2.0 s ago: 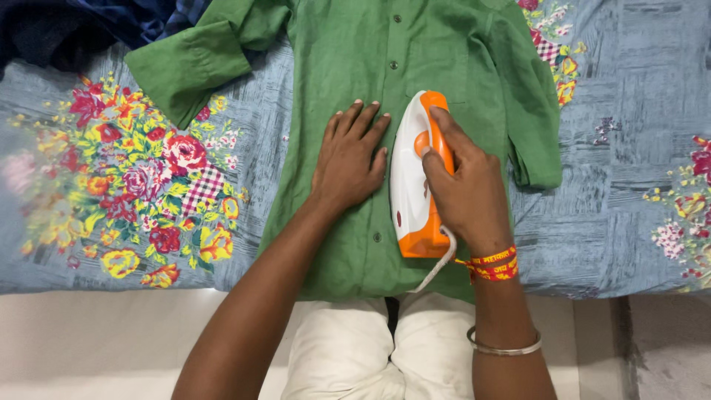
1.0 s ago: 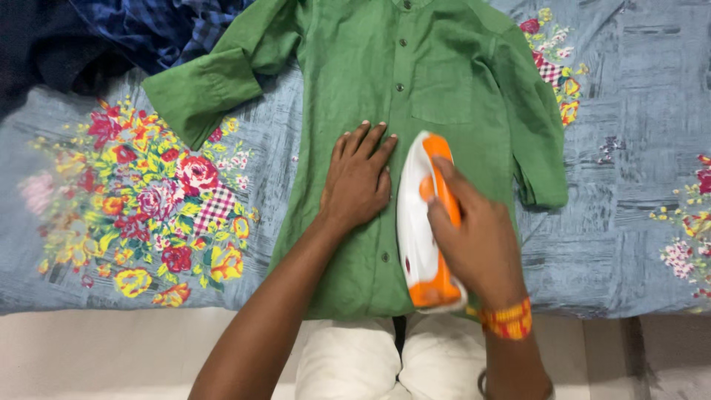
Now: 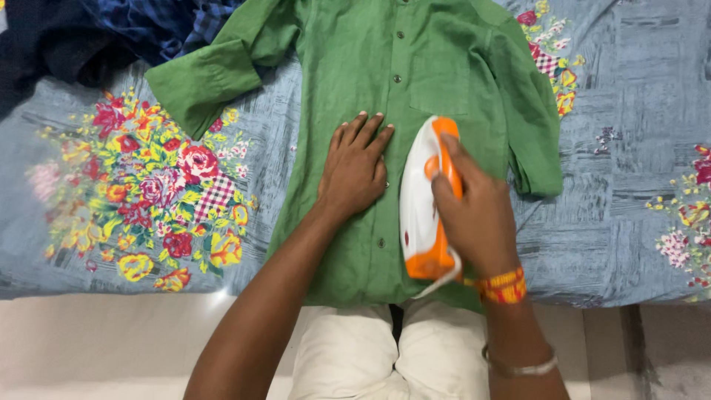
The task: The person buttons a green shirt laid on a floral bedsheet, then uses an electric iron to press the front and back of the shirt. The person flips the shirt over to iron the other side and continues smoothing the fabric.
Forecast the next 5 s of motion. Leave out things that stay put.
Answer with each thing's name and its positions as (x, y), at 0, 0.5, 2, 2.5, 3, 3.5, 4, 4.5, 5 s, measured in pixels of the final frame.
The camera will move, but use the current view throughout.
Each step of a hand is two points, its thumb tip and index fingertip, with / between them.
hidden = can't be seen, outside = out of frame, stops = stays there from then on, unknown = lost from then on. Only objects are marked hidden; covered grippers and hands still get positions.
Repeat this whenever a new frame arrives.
orange and white electric iron: (430, 200) (427, 264) (460, 260) (478, 270) (423, 187) (422, 259) (447, 191) (458, 174) (454, 129)
left hand: (379, 160)/(388, 126) (380, 161)/(390, 126) (380, 161)/(389, 125) (382, 161)/(392, 126) (379, 160)/(391, 124) (381, 160)/(394, 124) (383, 159)/(392, 123) (386, 154)/(390, 131) (404, 78)/(402, 41)
right hand: (437, 179)/(446, 137) (433, 259)/(435, 210) (454, 247)/(463, 198) (491, 248)/(500, 201) (432, 158)/(438, 117) (434, 251)/(439, 204) (459, 164)/(467, 124) (459, 163)/(485, 106) (449, 181)/(483, 125)

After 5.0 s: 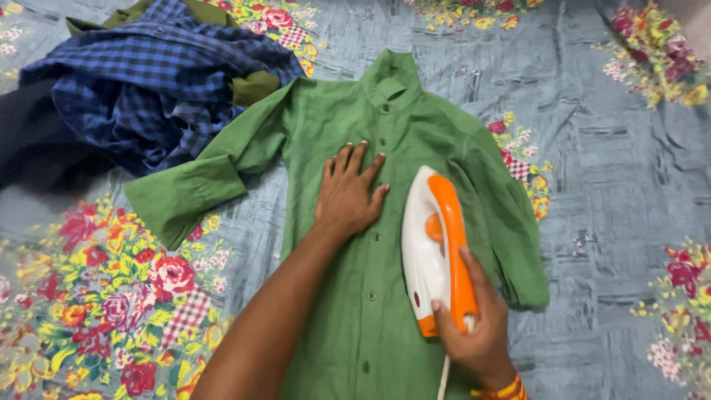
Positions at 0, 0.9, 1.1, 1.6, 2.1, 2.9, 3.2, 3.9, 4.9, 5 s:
orange and white electric iron: (435, 251) (413, 206) (409, 158) (408, 183) (429, 315) (452, 357) (452, 260) (474, 286) (347, 360) (337, 359)
left hand: (384, 188)/(381, 154) (378, 187)/(375, 154) (375, 182)/(373, 155) (367, 184)/(371, 155) (366, 187)/(370, 155) (382, 276)/(388, 233) (399, 269)/(398, 226) (405, 283)/(405, 240) (286, 264)/(271, 249) (286, 264)/(279, 252)
right hand: (435, 304)/(464, 249) (423, 233)/(430, 186) (419, 175)/(424, 129) (419, 202)/(426, 157) (447, 350)/(450, 292) (470, 387)/(473, 326) (466, 277)/(474, 229) (487, 299)/(496, 250) (358, 392)/(377, 333) (346, 387)/(362, 333)

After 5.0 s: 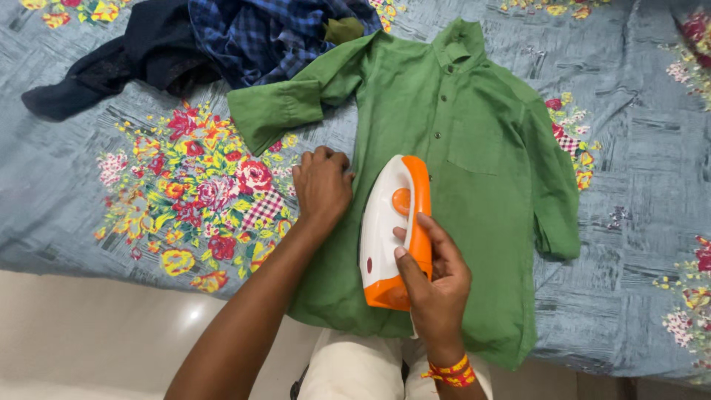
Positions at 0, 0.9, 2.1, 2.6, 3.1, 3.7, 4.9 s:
orange and white electric iron: (396, 232) (385, 216) (391, 109) (374, 168) (358, 217) (359, 230) (372, 211)
left hand: (349, 175)/(345, 164) (337, 167)/(334, 167) (343, 182)/(349, 150) (338, 188)/(347, 152) (334, 185)/(351, 155) (336, 186)/(351, 160) (331, 190)/(347, 163)
right hand: (401, 253)/(419, 216) (380, 236)/(397, 205) (395, 112)/(413, 72) (375, 182)/(397, 137) (363, 232)/(374, 192) (352, 241)/(374, 194) (373, 198)/(385, 164)

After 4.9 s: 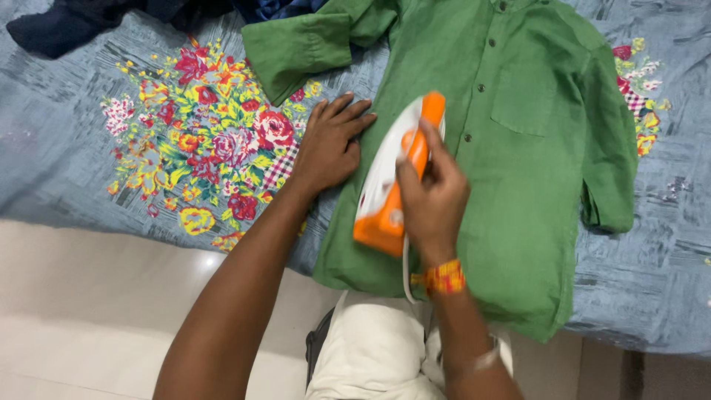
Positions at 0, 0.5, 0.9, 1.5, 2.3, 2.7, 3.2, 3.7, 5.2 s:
orange and white electric iron: (399, 173) (439, 120) (417, 153) (454, 34) (433, 50) (432, 11) (426, 100) (417, 141) (410, 135)
left hand: (352, 145)/(372, 115) (353, 146)/(372, 118) (396, 104)/(409, 69) (399, 90)/(401, 51) (392, 86)/(396, 46) (390, 83)/(392, 44) (388, 83)/(392, 46) (390, 84)/(393, 47) (388, 80)/(395, 53)
right hand: (402, 158)/(418, 119) (453, 91)/(474, 58) (421, 140)/(436, 100) outside (446, 23)/outside outside (435, 73)/(452, 34) (425, 115)/(447, 75) (414, 105)/(438, 68)

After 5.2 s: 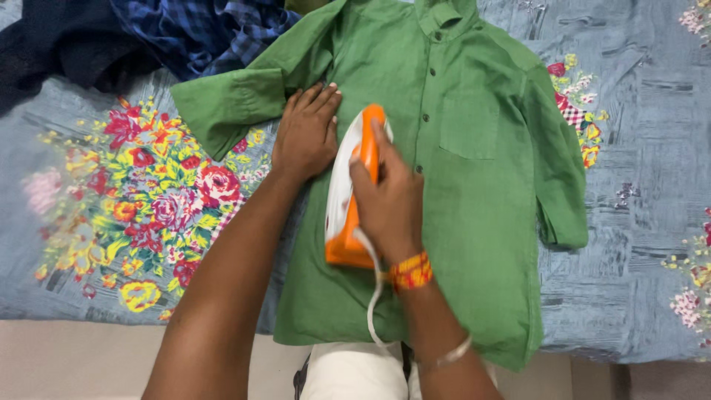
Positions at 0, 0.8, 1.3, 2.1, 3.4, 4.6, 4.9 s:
orange and white electric iron: (357, 187) (436, 180) outside outside outside (483, 99) (486, 143)
left hand: (334, 121)/(338, 93) (345, 125)/(346, 92) (455, 43)/outside (448, 38)/outside (437, 29)/outside (431, 34)/outside (429, 35)/(420, 4)
right hand: (356, 157)/(376, 116) (456, 182)/(481, 123) outside outside outside (496, 63)/(505, 35) (496, 119)/(512, 76)

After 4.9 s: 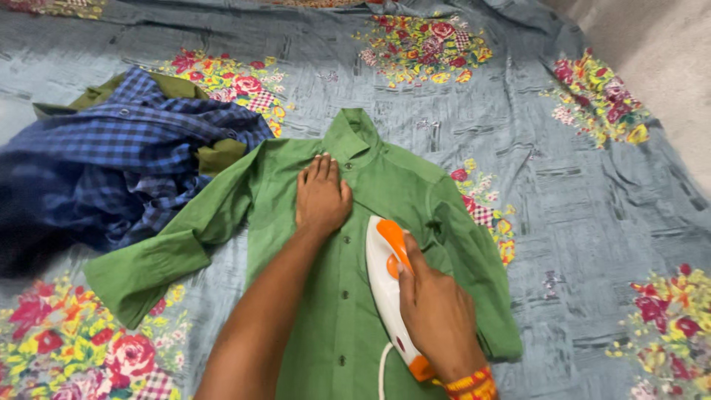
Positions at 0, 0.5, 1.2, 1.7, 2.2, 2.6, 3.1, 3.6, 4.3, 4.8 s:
orange and white electric iron: (400, 294) (392, 297) (395, 288) (388, 339) (388, 319) (386, 333) (377, 399) (376, 393) (376, 380) (402, 331)
left hand: (344, 183)/(332, 159) (350, 250)/(358, 229) (345, 297)/(341, 269) (344, 300)/(341, 270) (341, 298)/(341, 271) stops
right hand: (402, 272)/(409, 228) (392, 270)/(399, 233) (400, 271)/(407, 233) (393, 315)/(397, 268) (386, 292)/(393, 249) (387, 308)/(398, 260) (382, 370)/(389, 317) (378, 364)/(383, 309) (380, 354)/(381, 300) (409, 300)/(412, 259)

